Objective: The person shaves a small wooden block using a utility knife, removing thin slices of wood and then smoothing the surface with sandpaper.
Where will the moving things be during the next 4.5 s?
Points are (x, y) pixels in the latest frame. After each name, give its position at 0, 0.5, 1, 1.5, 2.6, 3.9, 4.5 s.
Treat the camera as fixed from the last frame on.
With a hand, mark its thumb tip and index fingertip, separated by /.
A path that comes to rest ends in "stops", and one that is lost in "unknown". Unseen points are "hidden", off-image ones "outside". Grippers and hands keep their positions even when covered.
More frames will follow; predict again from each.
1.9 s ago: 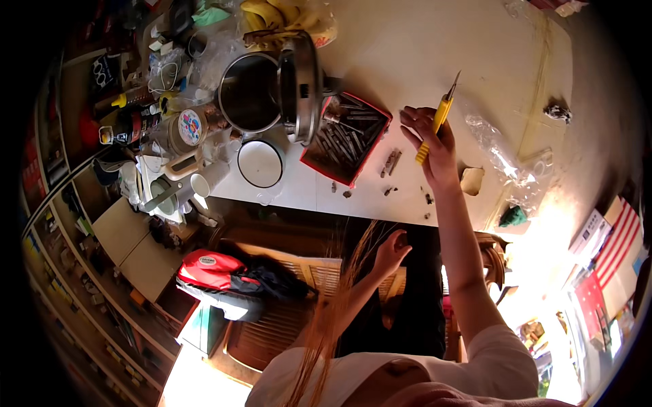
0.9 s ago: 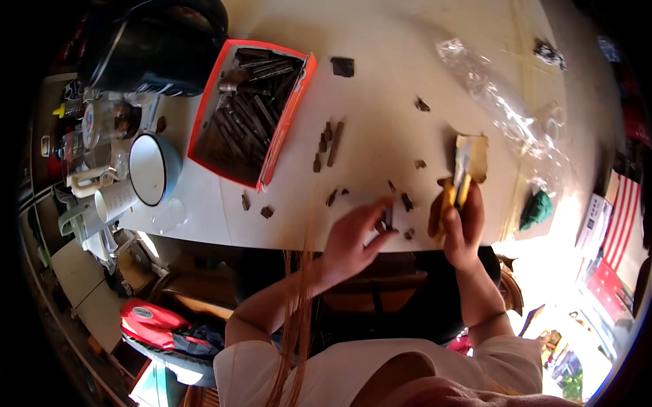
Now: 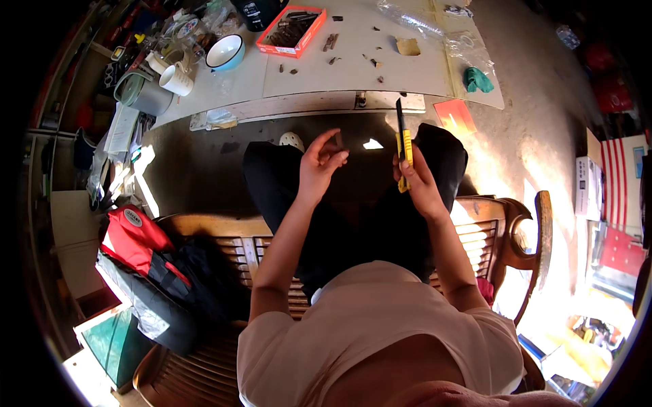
yellow utility knife: (403, 147) (388, 105) (383, 97) (387, 103) (384, 100) stops
small dark wooden block: (339, 142) (353, 91) (360, 87) stops
left hand: (345, 154)/(338, 131) (356, 104)/(355, 86) (358, 96)/(361, 78) stops
right hand: (402, 160)/(395, 147) (383, 107)/(388, 110) (375, 102)/(387, 98) (379, 105)/(393, 106) (376, 102)/(384, 100) (373, 102)/(383, 105) (373, 103)/(385, 105)

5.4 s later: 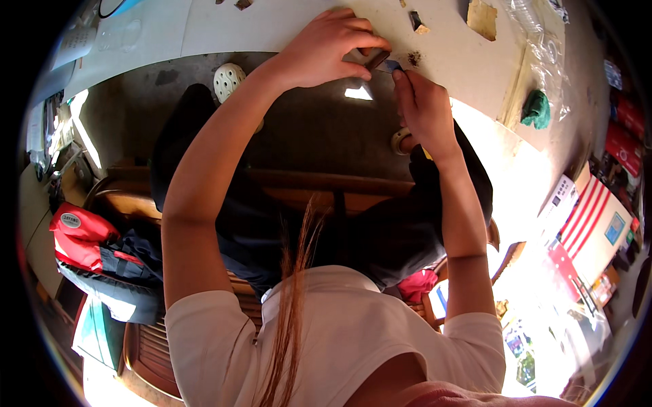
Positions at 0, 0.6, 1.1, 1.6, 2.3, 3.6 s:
yellow utility knife: (396, 69) (391, 68) (386, 71) (385, 66) (387, 68) (381, 66)

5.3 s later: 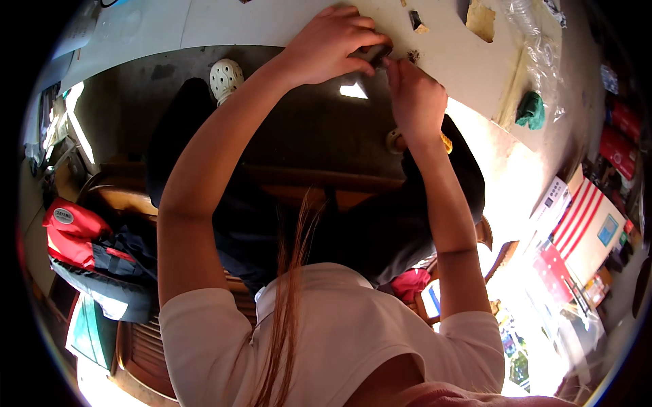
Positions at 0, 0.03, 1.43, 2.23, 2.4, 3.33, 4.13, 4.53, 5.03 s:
yellow utility knife: (445, 142) (443, 146) (389, 136) (403, 142) (404, 144) (386, 135) (368, 144) stops
small dark wooden block: (380, 56) (380, 58) (380, 60) (379, 60) (378, 59) (376, 62) (368, 58) stops
left hand: (368, 71)/(386, 43) (369, 71)/(388, 43) (366, 73)/(388, 44) (363, 70)/(387, 44) (362, 70)/(385, 44) (363, 70)/(389, 49) (354, 60)/(365, 52) stops
right hand: (384, 63)/(398, 82) (382, 65)/(396, 84) (397, 86)/(365, 92) (374, 80)/(363, 97) (371, 78)/(363, 96) (369, 75)/(361, 96) (361, 70)/(345, 94) (365, 68)/(349, 93) (371, 69)/(357, 98)

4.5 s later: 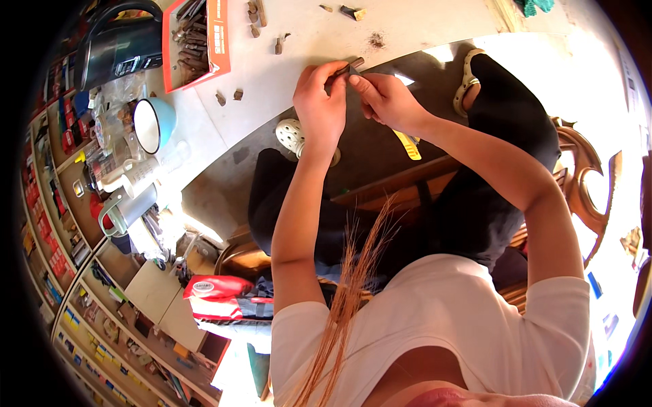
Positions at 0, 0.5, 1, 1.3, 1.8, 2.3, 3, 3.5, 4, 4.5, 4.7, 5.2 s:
yellow utility knife: (400, 136) (403, 134) (410, 142) (407, 142) (410, 143) (403, 141) (409, 143) (410, 147) (408, 139) stops
left hand: (341, 76)/(342, 64) (343, 76)/(342, 65) (342, 79)/(341, 70) (341, 83)/(341, 71) (343, 83)/(340, 74) (341, 84)/(339, 73) (342, 83)/(339, 74) (343, 81)/(339, 75) (343, 82)/(339, 75) stops

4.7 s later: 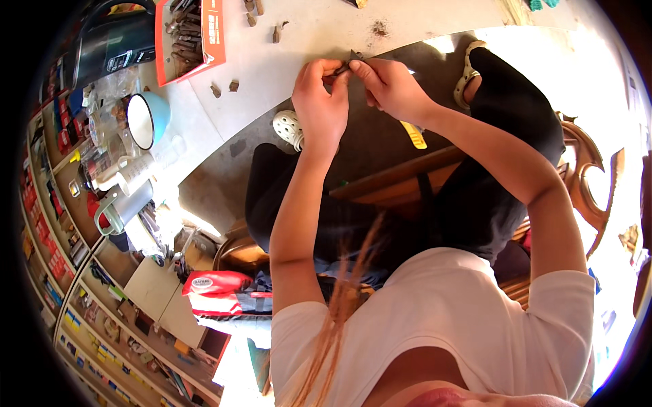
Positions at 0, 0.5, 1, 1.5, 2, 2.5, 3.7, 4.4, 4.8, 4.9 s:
yellow utility knife: (410, 128) (410, 133) (412, 136) (412, 136) (416, 139) (417, 137) (406, 124) (400, 114) (409, 134) (408, 137)
small dark wooden block: (345, 65) (347, 65) (349, 65) (349, 64) (351, 63) (350, 64) (327, 61) (356, 55) (358, 66) (359, 65)
left hand: (341, 75)/(338, 66) (343, 75)/(337, 69) (343, 75)/(338, 69) (344, 74)/(338, 68) (344, 76)/(338, 69) (343, 77)/(338, 70) (324, 64)/(325, 54) (356, 76)/(350, 50) (342, 73)/(344, 62) (342, 72)/(343, 61)
right hand: (349, 70)/(362, 93) (350, 70)/(362, 93) (348, 71)/(358, 92) (351, 69)/(362, 94) (350, 76)/(364, 98) (347, 78)/(361, 100) (354, 75)/(373, 102) (367, 59)/(374, 91) (352, 76)/(357, 99) (351, 76)/(355, 98)

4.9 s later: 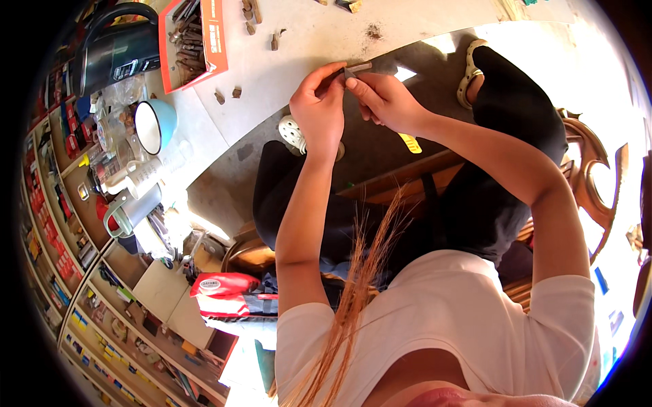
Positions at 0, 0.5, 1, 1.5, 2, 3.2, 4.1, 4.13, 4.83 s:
yellow utility knife: (406, 138) (400, 134) (406, 137) (406, 141) (401, 126) (407, 130) (395, 114) (394, 113) (404, 129)
right hand: (348, 81)/(354, 102) (345, 72)/(350, 95) (346, 77)/(353, 100) (350, 75)/(356, 97) (356, 62)/(364, 91) (360, 65)/(369, 93) (375, 62)/(373, 84) (373, 63)/(372, 85) (364, 67)/(372, 91)

